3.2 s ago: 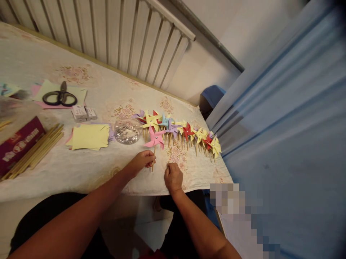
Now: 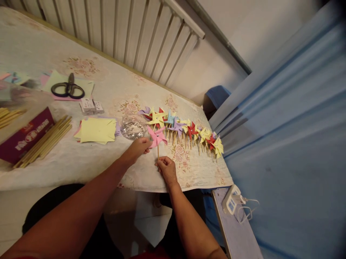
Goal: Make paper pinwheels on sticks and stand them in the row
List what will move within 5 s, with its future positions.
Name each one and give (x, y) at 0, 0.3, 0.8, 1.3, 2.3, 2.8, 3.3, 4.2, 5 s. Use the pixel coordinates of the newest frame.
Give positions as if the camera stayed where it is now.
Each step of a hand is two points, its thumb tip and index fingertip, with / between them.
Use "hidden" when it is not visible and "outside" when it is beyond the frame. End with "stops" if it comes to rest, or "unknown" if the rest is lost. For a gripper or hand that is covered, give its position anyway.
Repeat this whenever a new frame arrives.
left hand: (154, 143)/(149, 147) (154, 143)/(149, 147) (155, 144)/(150, 147) (154, 143)/(149, 146) (159, 145)/(155, 148) (144, 138)/(144, 129) (145, 140)/(151, 137) (152, 141)/(150, 141) (155, 143)/(153, 143)

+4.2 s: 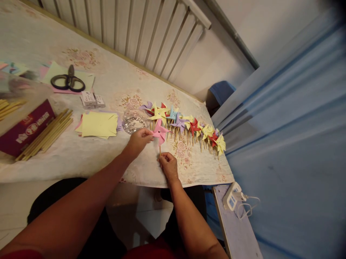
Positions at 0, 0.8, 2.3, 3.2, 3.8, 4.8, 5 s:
left hand: (154, 137)/(152, 136) (157, 138)/(155, 138) (154, 144)/(156, 143) (156, 149)/(158, 146) (155, 149)/(158, 147) (148, 139)/(152, 135) (148, 138)/(151, 136)

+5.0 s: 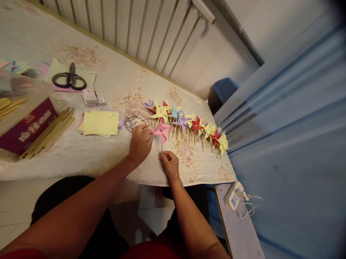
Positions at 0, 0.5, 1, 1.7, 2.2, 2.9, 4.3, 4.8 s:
left hand: (150, 137)/(153, 134) (152, 135)/(152, 136) (155, 139)/(155, 138) (154, 142)/(157, 139) (155, 137)/(154, 138) (160, 141)/(158, 143) (162, 142)/(160, 144) (155, 142)/(153, 146)

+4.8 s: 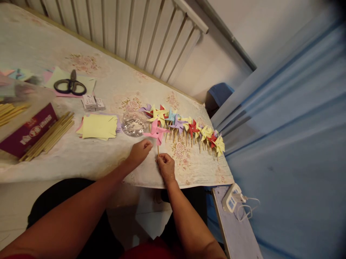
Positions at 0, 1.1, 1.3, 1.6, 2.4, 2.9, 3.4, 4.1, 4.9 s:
pink paper pinwheel on a stick: (156, 132) (169, 138) (179, 141) (187, 140) (187, 139) (189, 139) (191, 139) (190, 140) (169, 153)
left hand: (152, 145)/(151, 148) (136, 158)/(138, 157) (136, 157)/(137, 156) stops
right hand: (158, 158)/(157, 159) (169, 164)/(167, 163) (180, 164)/(178, 164) (191, 161)/(189, 161) (189, 160)/(187, 160) (190, 160)/(187, 160) (190, 160)/(187, 159) (190, 160)/(187, 159) (187, 164)/(184, 164)

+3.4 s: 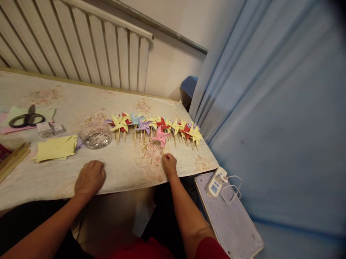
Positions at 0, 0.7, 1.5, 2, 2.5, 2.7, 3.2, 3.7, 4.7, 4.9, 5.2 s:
pink paper pinwheel on a stick: (161, 137) (160, 138) (141, 157) (144, 152) (163, 138) (172, 139) (178, 134) (176, 133) (181, 128) stops
right hand: (164, 158)/(162, 158) (164, 158)/(162, 158) (161, 163)/(159, 164) (163, 163)/(161, 164) (174, 158)/(172, 159) (181, 157)/(179, 159) (184, 153)/(182, 154) (182, 151)/(180, 151) (182, 148)/(180, 147) stops

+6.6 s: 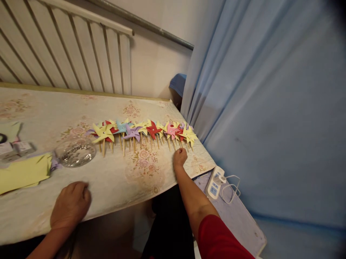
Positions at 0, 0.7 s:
right hand: (180, 151)/(178, 149) (164, 175)/(162, 176)

